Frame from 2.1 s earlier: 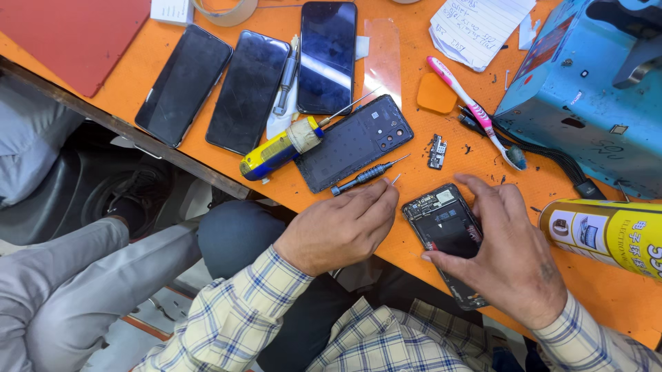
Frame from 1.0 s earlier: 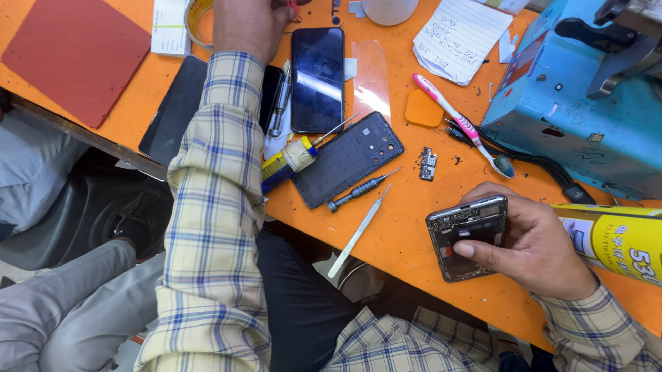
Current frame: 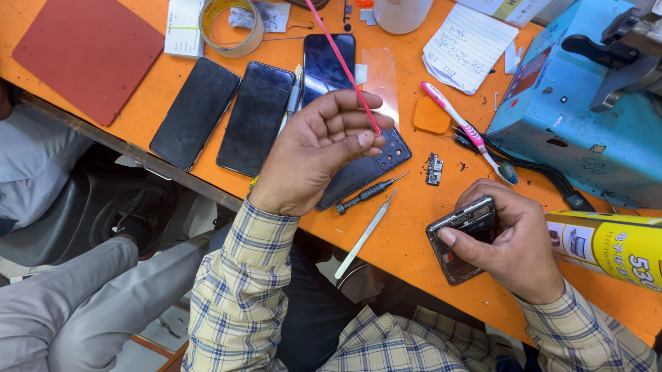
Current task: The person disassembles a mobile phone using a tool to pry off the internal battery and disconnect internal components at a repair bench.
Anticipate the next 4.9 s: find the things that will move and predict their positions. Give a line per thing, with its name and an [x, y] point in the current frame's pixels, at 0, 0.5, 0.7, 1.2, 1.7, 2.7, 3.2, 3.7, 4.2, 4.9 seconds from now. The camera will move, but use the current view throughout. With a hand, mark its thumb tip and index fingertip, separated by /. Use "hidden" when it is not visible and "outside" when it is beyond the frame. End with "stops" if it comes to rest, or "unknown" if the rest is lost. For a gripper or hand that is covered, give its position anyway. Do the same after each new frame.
opened phone with exposed internals: [464, 238] [462, 230] [462, 228] [462, 228] [461, 229] [467, 240] [441, 267] [425, 278] stops
red cord with SIM ejector pin: [344, 67] [355, 85] [363, 94] [363, 100] [366, 102] hidden hidden hidden hidden hidden
left hand: [367, 134]/[372, 102] [400, 173]/[410, 164] [411, 187]/[421, 180] [414, 197]/[423, 189] [412, 202]/[417, 199] [424, 222]/[420, 210] [429, 270]/[428, 255] [408, 271]/[414, 255] [412, 271]/[415, 252] [413, 272]/[415, 252]
right hand: [445, 235]/[460, 223] [444, 226]/[460, 213] [444, 224]/[458, 211] [443, 223]/[458, 209] [441, 222]/[461, 211] [465, 204]/[470, 202] [471, 209]/[455, 212] [459, 229]/[449, 224] [458, 229]/[454, 218] [459, 224]/[449, 210]

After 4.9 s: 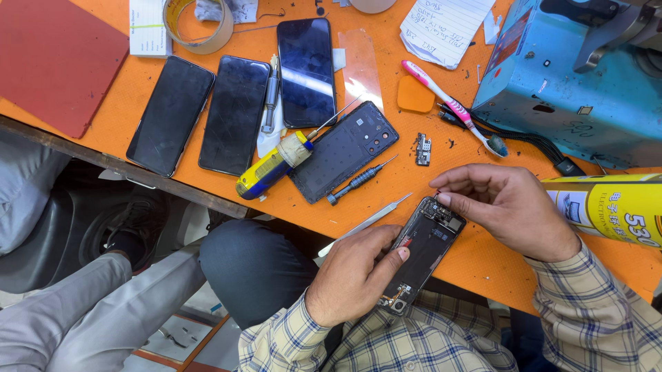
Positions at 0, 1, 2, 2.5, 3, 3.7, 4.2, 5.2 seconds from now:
opened phone with exposed internals: [421, 255] [422, 253] [455, 244] [445, 235] [442, 233] [432, 232] stops
silver metal tweezers: [365, 223] [365, 223] [365, 223] [366, 229] [344, 240] [335, 277] [361, 286] [367, 291]
small SIM card tray: [435, 194] [445, 165] stops
left hand: [404, 252]/[405, 232] [408, 256]/[406, 244] [442, 267]/[444, 255] [351, 248]/[336, 229] [322, 265]/[314, 257] [366, 245]/[362, 231] [389, 254]/[383, 241] [393, 258]/[389, 245]
right hand: [447, 199]/[437, 186] [458, 163]/[460, 148] [449, 293]/[457, 205] [449, 275]/[450, 202] [446, 273]/[463, 202] [420, 246]/[409, 217] [425, 252]/[412, 222] [425, 254]/[405, 220]

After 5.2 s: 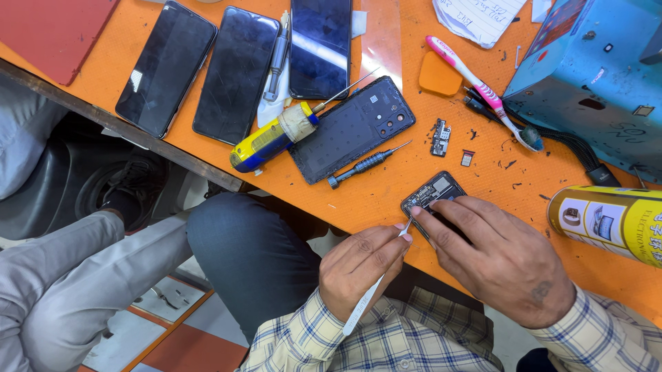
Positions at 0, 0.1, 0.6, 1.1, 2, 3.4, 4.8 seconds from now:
silver metal tweezers: [374, 282] [375, 281] [373, 280] [373, 278] [395, 267] [370, 277] [383, 275]
left hand: [403, 248]/[402, 235] [402, 248]/[402, 234] [403, 247]/[401, 233] [404, 249]/[400, 235] [426, 228]/[420, 214] [407, 246]/[395, 235] [408, 244]/[397, 244]
right hand: [439, 248]/[422, 209] [435, 247]/[420, 208] [434, 244]/[435, 208] [436, 242]/[436, 209] [436, 240]/[443, 198] [434, 244]/[434, 211] [433, 241]/[430, 214]

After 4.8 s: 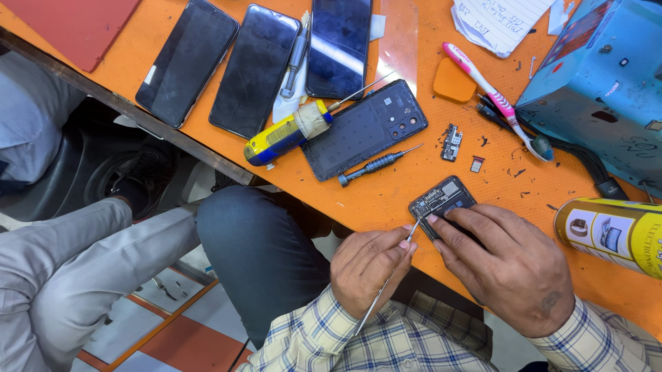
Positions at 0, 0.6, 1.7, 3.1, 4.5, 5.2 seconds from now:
opened phone with exposed internals: [453, 224] [455, 225] [467, 244] [445, 244] stops
silver metal tweezers: [387, 278] [388, 279] [385, 282] [384, 255] [385, 256] [376, 251]
left hand: [414, 248]/[404, 247] [417, 249]/[403, 250] [413, 255]/[405, 238] [414, 228]/[405, 217] [409, 227]/[401, 217] [404, 229]/[396, 223]
right hand: [440, 246]/[438, 219] [442, 247]/[431, 212] [464, 270]/[503, 204] [434, 246]/[434, 209] [441, 231]/[433, 192] [440, 227]/[441, 200]

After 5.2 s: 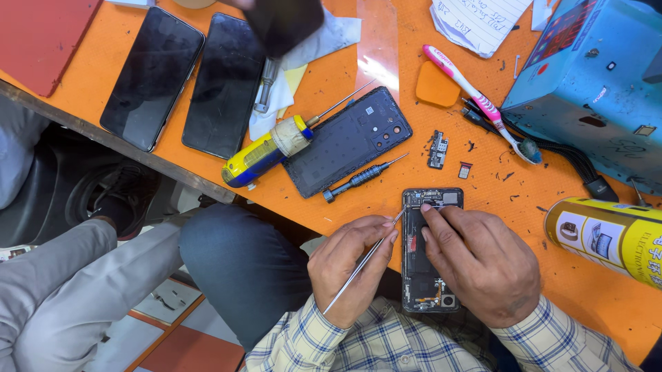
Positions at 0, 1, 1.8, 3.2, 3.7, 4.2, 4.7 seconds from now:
opened phone with exposed internals: [431, 250] [431, 249] [433, 249] [444, 235] [447, 228] stops
silver metal tweezers: [363, 262] [385, 262] [407, 274] [343, 218] [372, 200] [363, 174] [344, 206]
left hand: [391, 237]/[383, 232] [414, 233]/[404, 227] [425, 238]/[423, 223] [368, 218]/[367, 206] [397, 204]/[393, 191] [388, 193]/[388, 179] [376, 211]/[371, 197]
right hand: [428, 234]/[427, 207] [434, 235]/[434, 212] [434, 232]/[440, 202] [449, 275]/[445, 221] [427, 252]/[456, 197] [427, 249]/[449, 197] [425, 246]/[448, 195]

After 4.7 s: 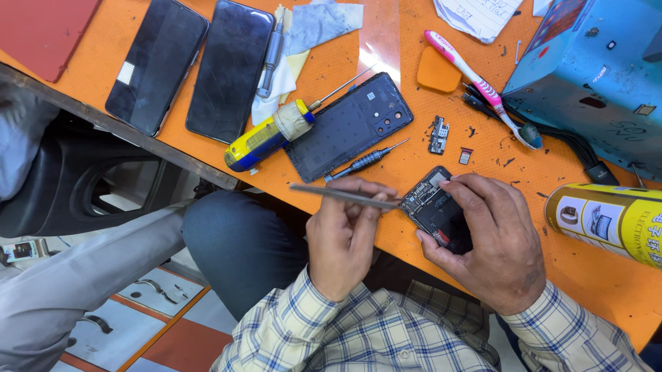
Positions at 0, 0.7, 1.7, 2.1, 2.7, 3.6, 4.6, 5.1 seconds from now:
silver metal tweezers: [344, 195] [390, 254] [343, 194] [345, 194] [329, 253] [381, 279] [373, 280] [373, 280]
left hand: [376, 200]/[371, 186] [403, 224]/[393, 215] [374, 203]/[369, 191] [372, 203]/[369, 191] [371, 239]/[356, 219] [405, 248]/[397, 239] [407, 248]/[397, 242] [405, 250]/[394, 244]
right hand: [425, 236]/[447, 184] [426, 237]/[449, 186] [426, 239]/[450, 189] [426, 241]/[453, 186] [424, 238]/[433, 204] [423, 234]/[430, 214] stops

